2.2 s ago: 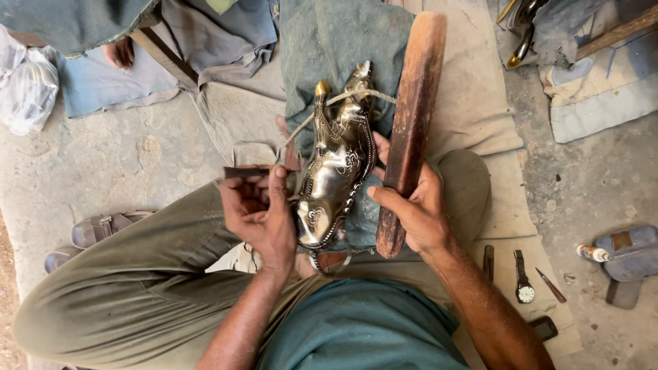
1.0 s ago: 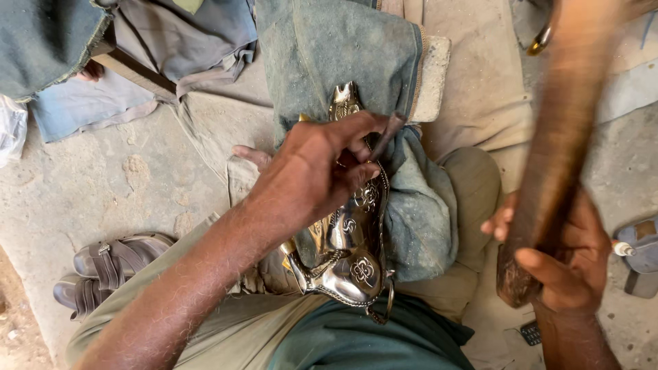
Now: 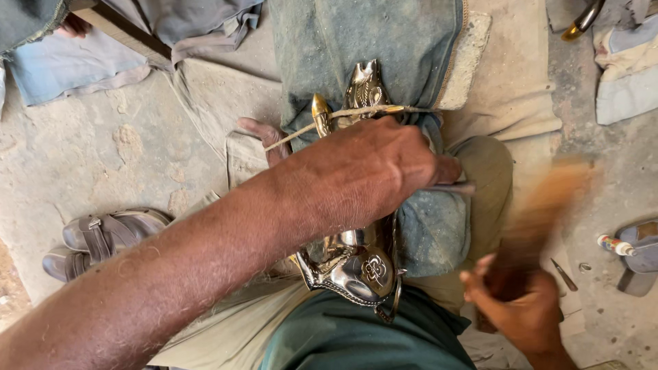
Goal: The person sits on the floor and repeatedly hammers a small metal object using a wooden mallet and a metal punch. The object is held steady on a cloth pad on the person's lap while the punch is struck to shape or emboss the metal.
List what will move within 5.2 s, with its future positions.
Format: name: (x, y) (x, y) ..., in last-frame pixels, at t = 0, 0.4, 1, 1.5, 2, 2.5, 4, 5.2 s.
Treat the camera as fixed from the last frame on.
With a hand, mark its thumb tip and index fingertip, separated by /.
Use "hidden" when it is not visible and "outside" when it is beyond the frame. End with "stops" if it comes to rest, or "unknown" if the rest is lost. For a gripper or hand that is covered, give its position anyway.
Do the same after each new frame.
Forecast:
wooden mallet stick: (529, 236) (543, 257) (519, 228) (554, 186) (515, 142) (481, 151) (563, 167) (583, 276)
dark metal punch: (444, 188) (453, 203) (455, 170) (420, 147) (397, 143) hidden (423, 144) (450, 169)
left hand: (420, 166)/(439, 170) (433, 181)/(422, 188) (428, 157)/(437, 163) (364, 136)/(419, 125) (376, 160)/(388, 130) (372, 166)/(377, 141) (382, 147)/(413, 127) (411, 154)/(450, 163)
right hand: (464, 279)/(477, 264) (452, 277)/(467, 266) (459, 261)/(471, 250) (492, 238)/(504, 225) (519, 218)/(536, 209) (537, 206)/(560, 187) (492, 247)/(502, 218) (474, 261)/(496, 254)

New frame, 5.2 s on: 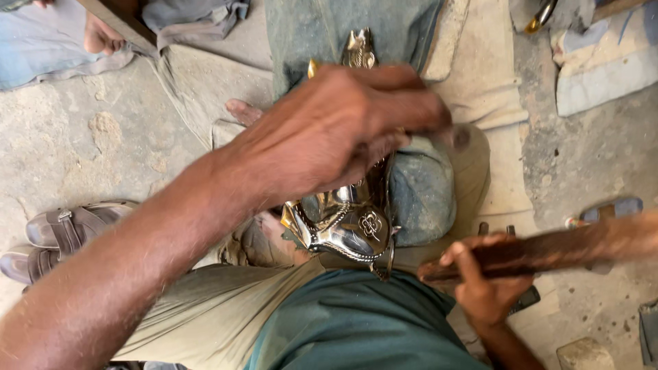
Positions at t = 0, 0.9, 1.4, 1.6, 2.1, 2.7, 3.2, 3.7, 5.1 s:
wooden mallet stick: (555, 250) (469, 106) (493, 94) (482, 108) (535, 104) (453, 103) (528, 65) (585, 86) (525, 157)
dark metal punch: (437, 136) (397, 126) (399, 121) (396, 127) (394, 128) (374, 128) (353, 110) (354, 116) (408, 136)
left hand: (401, 124)/(437, 130) (372, 150)/(389, 114) (377, 152)/(394, 117) (378, 156)/(397, 119) (371, 151)/(395, 110) (363, 160)/(367, 111) (358, 146)/(352, 104) (360, 153)/(346, 115) (387, 163)/(411, 123)
right hand: (456, 244)/(477, 236) (508, 147)/(507, 112) (497, 157)/(495, 117) (493, 163)/(494, 138) (497, 174)/(500, 142) (502, 142)/(494, 103) (497, 108)/(511, 68) (516, 113)/(540, 72) (471, 227)/(475, 205)

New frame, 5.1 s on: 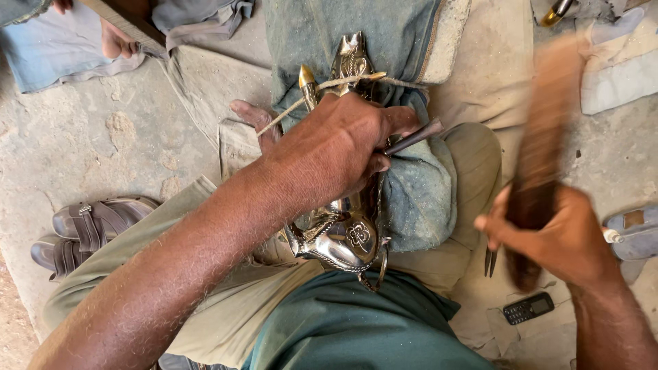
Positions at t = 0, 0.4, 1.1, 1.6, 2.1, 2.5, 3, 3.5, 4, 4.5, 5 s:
wooden mallet stick: (541, 159) (542, 206) (548, 185) (544, 83) (488, 25) (491, 32) (429, 18) (338, 47) outside (453, 36) (589, 90)
dark metal punch: (411, 139) (422, 162) (393, 134) (383, 120) (351, 116) (310, 136) (320, 130) (322, 138) (318, 132) (357, 119) (384, 130)
left hand: (389, 165)/(415, 125) (396, 174)/(437, 149) (376, 155)/(396, 120) (364, 151)/(376, 109) (354, 154)/(341, 113) (336, 159)/(310, 147) (346, 158)/(322, 133) (348, 158)/(320, 161) (346, 153)/(319, 156) (356, 156)/(348, 125) (369, 161)/(381, 121)
right hand: (480, 232)/(485, 208) (477, 238)/(489, 234) (491, 229)/(506, 199) (524, 163)/(544, 121) (484, 86)/(484, 33) (490, 80)/(488, 6) (529, 64)/(497, 5) (479, 62)/outside (497, 83)/(506, 39) (491, 95)/(467, 31) (518, 149)/(542, 95)

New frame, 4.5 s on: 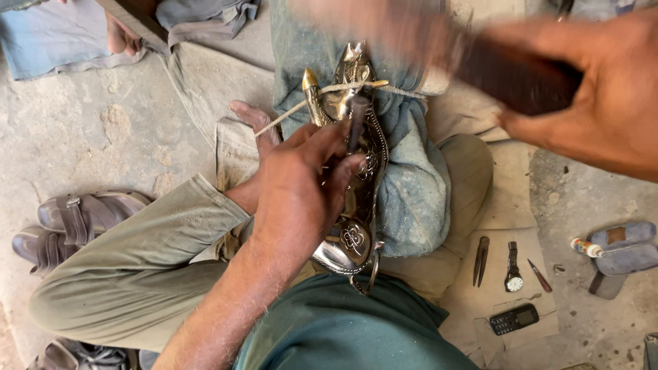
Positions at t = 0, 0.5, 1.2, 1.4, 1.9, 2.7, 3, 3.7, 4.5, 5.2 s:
wooden mallet stick: (452, 49) (578, 108) (482, 212) (474, 221) (566, 129) (432, 60) (546, 31) (537, 174) (581, 206) (516, 70)
dark metal punch: (356, 124) (382, 136) (411, 173) (411, 182) (370, 125) (339, 126) (329, 136) (406, 153) (417, 157) (370, 121)
left hand: (354, 161)/(347, 130) (367, 166)/(380, 127) (383, 167)/(411, 172) (383, 167)/(417, 170) (360, 158)/(365, 114) (349, 161)/(334, 118) (344, 164)/(322, 143) (389, 156)/(413, 143) (377, 158)/(417, 146) (369, 154)/(365, 115)
right hand: (486, 108)/(466, 46) (510, 161)/(534, 111) (463, 245)/(489, 217) (454, 248)/(479, 228) (505, 201)/(523, 189) (478, 124)/(460, 74) (468, 83)/(462, 35) (472, 240)/(491, 209) (489, 241)/(500, 232) (530, 147)/(499, 89)

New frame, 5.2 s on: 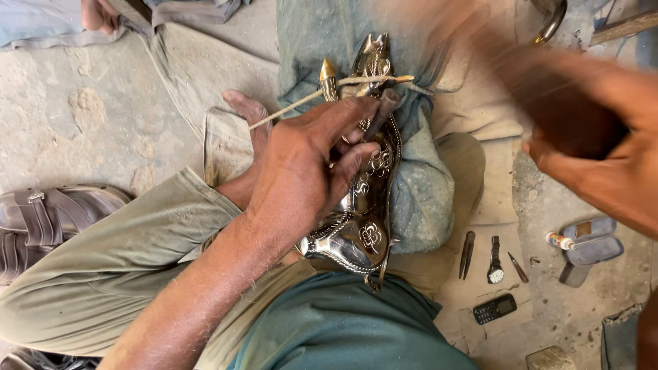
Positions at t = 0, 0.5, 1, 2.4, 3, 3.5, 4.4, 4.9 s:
wooden mallet stick: (519, 72) (426, 63) (577, 24) (566, 241) (575, 228) (581, 185) (457, 79) hidden
dark metal punch: (378, 117) (343, 119) (366, 119) (424, 175) (426, 165) (411, 138) (358, 121) (328, 124)
left hand: (375, 151)/(373, 110) (358, 153)/(336, 119) (383, 148)/(367, 106) (396, 155)/(444, 162) (394, 153)/(440, 148) (373, 151)/(412, 118) (356, 158)/(345, 114) (351, 154)/(329, 151)
right hand: (529, 148)/(502, 90) (492, 82)/(454, 30) (533, 70)/(531, 43) (467, 256)/(488, 243) (479, 256)/(497, 244) (502, 219)/(510, 203) (509, 107)/(480, 47) (504, 79)/(503, 33)

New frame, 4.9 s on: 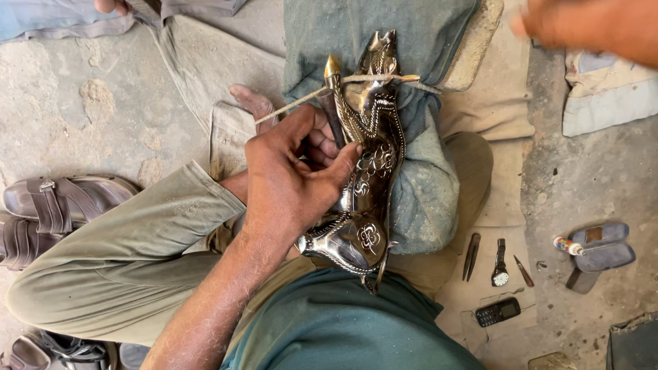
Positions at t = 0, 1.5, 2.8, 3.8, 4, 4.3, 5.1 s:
wooden mallet stick: hidden (545, 187) (546, 134) (418, 113) (461, 67) (442, 114) (407, 113)
dark metal punch: (333, 120) (413, 159) (391, 129) (348, 144) (337, 132) (341, 146) (351, 145)
left hand: (356, 151)/(334, 148) (393, 179)/(419, 149) (372, 155)/(390, 115) (351, 166)/(345, 124) (346, 166)/(330, 132) (348, 164)/(333, 136) (354, 167)/(346, 131)
right hand: (515, 78)/(516, 31) (495, 228)/(508, 216) (473, 194)/(494, 164) (509, 135)/(492, 97) (509, 139)/(477, 94) (538, 134)/(517, 100) (507, 146)/(495, 113)

